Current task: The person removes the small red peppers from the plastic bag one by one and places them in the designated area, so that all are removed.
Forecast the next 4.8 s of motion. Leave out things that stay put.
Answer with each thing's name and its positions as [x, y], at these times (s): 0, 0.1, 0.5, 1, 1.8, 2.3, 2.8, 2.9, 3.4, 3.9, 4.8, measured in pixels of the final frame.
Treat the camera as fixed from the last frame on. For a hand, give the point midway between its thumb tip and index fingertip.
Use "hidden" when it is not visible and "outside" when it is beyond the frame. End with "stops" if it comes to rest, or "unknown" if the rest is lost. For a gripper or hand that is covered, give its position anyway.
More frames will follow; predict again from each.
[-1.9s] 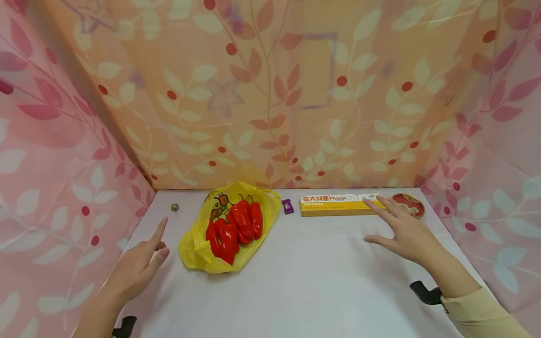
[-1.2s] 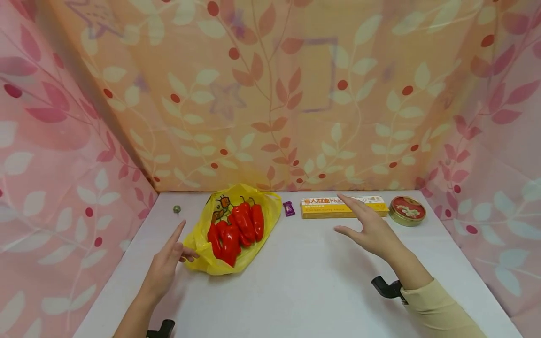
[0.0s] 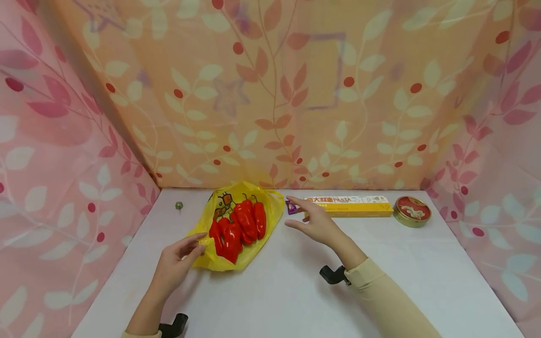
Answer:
red pepper: [246, 222] [246, 222] [246, 222] [245, 221] [244, 221] [244, 221] [244, 221] [245, 219] [257, 217] [273, 225] [315, 235]
right hand: [284, 211] [279, 211] [261, 209] [245, 207] [237, 209] [238, 212] [238, 211] [238, 210] [247, 207] [265, 210] [310, 220]

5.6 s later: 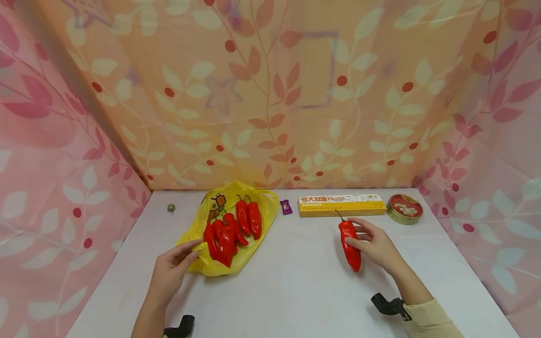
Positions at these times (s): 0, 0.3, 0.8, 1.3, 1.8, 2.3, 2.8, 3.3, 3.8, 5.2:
red pepper: [350, 245] [364, 246] [384, 249] [397, 254] [404, 258] stops
right hand: [347, 229] [359, 230] [380, 234] [394, 238] [399, 242] [401, 235] [376, 222] [350, 219] [321, 215] [242, 223]

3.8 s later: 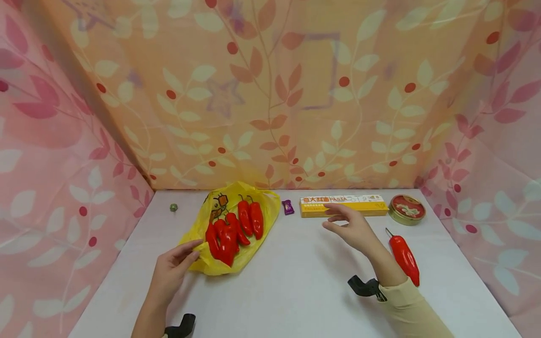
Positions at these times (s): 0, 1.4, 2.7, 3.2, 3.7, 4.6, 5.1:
red pepper: [227, 243] [227, 243] [226, 244] [229, 243] [244, 241] [293, 231] [320, 236]
right hand: [322, 215] [244, 222] [217, 231] [220, 223] [236, 220] [283, 213] [314, 220]

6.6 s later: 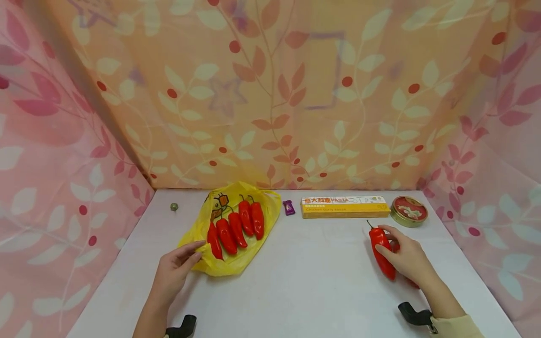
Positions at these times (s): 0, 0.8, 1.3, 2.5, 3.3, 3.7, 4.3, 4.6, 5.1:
red pepper: [382, 253] [391, 260] [393, 261] stops
red pepper: [258, 220] [258, 220] [258, 220] [258, 220] [258, 220] [258, 220] [257, 220] [257, 222] [260, 232]
right hand: [378, 239] [386, 247] [389, 247] [317, 222] [275, 213] [258, 210] [250, 208] [249, 210] [245, 219]

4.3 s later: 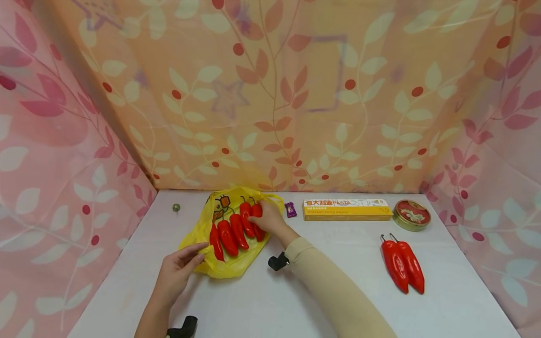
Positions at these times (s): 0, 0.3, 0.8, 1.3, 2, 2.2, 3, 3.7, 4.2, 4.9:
red pepper: [258, 222] [258, 223] [258, 233] [263, 236] [282, 233] [288, 232] [324, 234] [351, 241] [370, 251] [380, 263]
right hand: [251, 210] [250, 212] [246, 220] [249, 223] [274, 218] [281, 217] [318, 218] [346, 226] [366, 235] [375, 249]

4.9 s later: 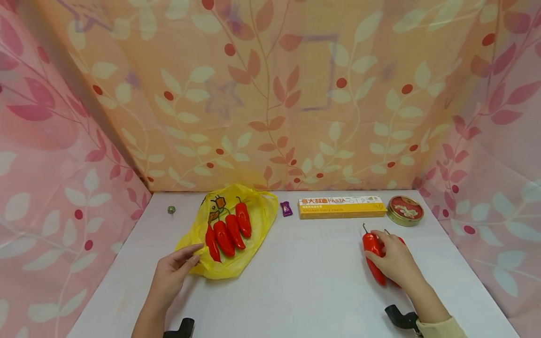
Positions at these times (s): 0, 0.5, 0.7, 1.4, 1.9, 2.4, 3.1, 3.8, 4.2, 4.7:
right hand: [370, 246] [372, 248] [373, 248] [357, 232] [330, 222] [296, 212] [265, 213] [247, 211] [240, 210] [236, 213]

